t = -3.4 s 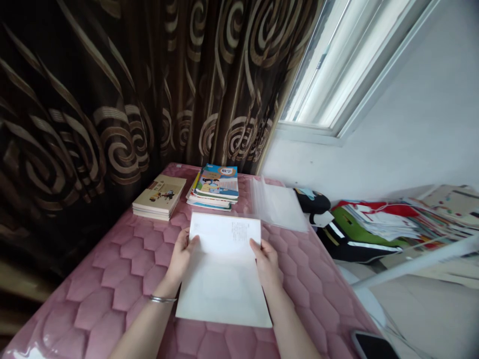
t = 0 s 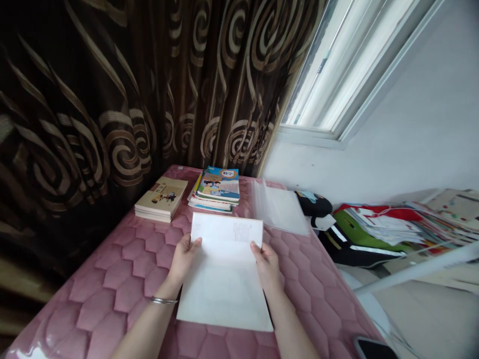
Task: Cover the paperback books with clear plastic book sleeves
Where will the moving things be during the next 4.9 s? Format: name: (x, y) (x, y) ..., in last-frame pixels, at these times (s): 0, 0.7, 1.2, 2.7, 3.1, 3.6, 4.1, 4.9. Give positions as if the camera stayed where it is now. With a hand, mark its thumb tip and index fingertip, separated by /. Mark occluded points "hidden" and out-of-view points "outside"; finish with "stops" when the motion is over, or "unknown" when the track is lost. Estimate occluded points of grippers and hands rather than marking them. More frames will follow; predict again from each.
clear plastic book sleeve: (227, 233) (226, 234) (227, 233) (221, 240) stops
left hand: (203, 238)/(202, 236) (204, 237)/(201, 236) (204, 238)/(202, 236) (197, 242)/(197, 234) (197, 243)/(198, 237) (198, 248)/(201, 237) (230, 240)/(232, 237) (219, 239)/(219, 224)
right hand: (251, 243)/(245, 240) (252, 242)/(246, 240) (252, 242)/(247, 244) (242, 239)/(247, 234) (228, 247)/(229, 234) (221, 252)/(224, 240) (223, 252)/(223, 238) (217, 243)/(220, 232)

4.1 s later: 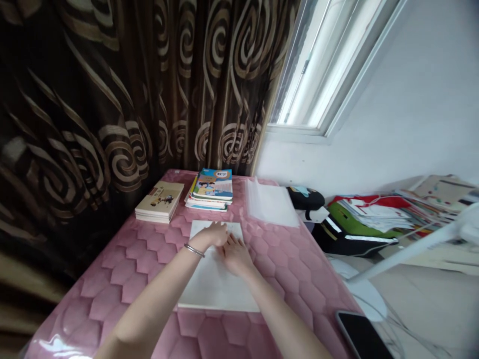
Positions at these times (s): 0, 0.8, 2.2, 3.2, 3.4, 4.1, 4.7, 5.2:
left hand: (225, 236)/(228, 233) (215, 236)/(215, 222) (215, 234)/(215, 221) (214, 235)/(213, 223) (215, 234)/(214, 223) (221, 236)/(220, 225) (215, 237)/(216, 224) (198, 232)/(196, 222)
right hand: (219, 247)/(219, 235) (213, 240)/(216, 230) (226, 233)/(232, 226) (220, 229)/(225, 223) (225, 229)/(230, 223) (226, 231)/(229, 224) (211, 229)/(212, 223) (229, 229)/(232, 224)

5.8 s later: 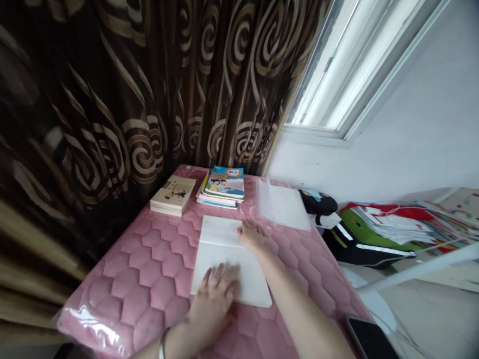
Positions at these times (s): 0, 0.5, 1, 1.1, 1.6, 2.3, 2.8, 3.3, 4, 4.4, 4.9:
open white paperback book: (228, 259) (228, 259) (230, 275) stops
clear plastic book sleeve: (226, 232) (226, 233) (227, 245) stops
left hand: (233, 311)/(234, 277) (239, 299)/(248, 285) (248, 324)/(253, 304) (250, 331)/(253, 311) (225, 261)/(217, 245) (225, 262)/(216, 247) (225, 262)/(218, 248) (224, 263)/(217, 247) (224, 263)/(217, 248) (225, 262)/(217, 248) (243, 261)/(235, 247)
right hand: (237, 228)/(240, 221) (237, 228)/(237, 220) (239, 241)/(240, 231) (239, 242)/(240, 232) (240, 242)/(240, 233) (201, 226)/(210, 228) (202, 240)/(210, 232) (203, 227)/(211, 227) (202, 226)/(211, 228) (214, 238)/(217, 236) (247, 245)/(250, 246)

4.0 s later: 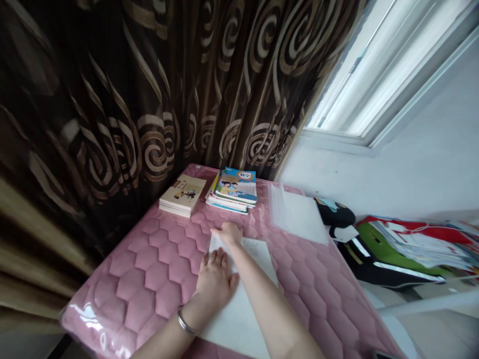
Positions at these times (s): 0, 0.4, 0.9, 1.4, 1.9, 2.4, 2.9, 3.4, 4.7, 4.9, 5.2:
left hand: (235, 272)/(227, 254) (236, 272)/(227, 254) (255, 272)/(246, 255) (275, 278)/(264, 259) (276, 279)/(265, 261) (276, 279)/(265, 264) (276, 279)/(265, 260) (276, 279)/(265, 264) (254, 262)/(252, 249) (226, 247)/(229, 234) (226, 247)/(229, 235)
right hand: (211, 229)/(220, 232) (224, 243)/(227, 241) (259, 254)/(262, 256) (262, 245)/(266, 246) (264, 254)/(266, 251) (263, 239)/(268, 243) (266, 257)/(269, 254) (264, 240)/(268, 243) (265, 252)/(259, 242) (262, 251)/(257, 243) (226, 243)/(227, 233)

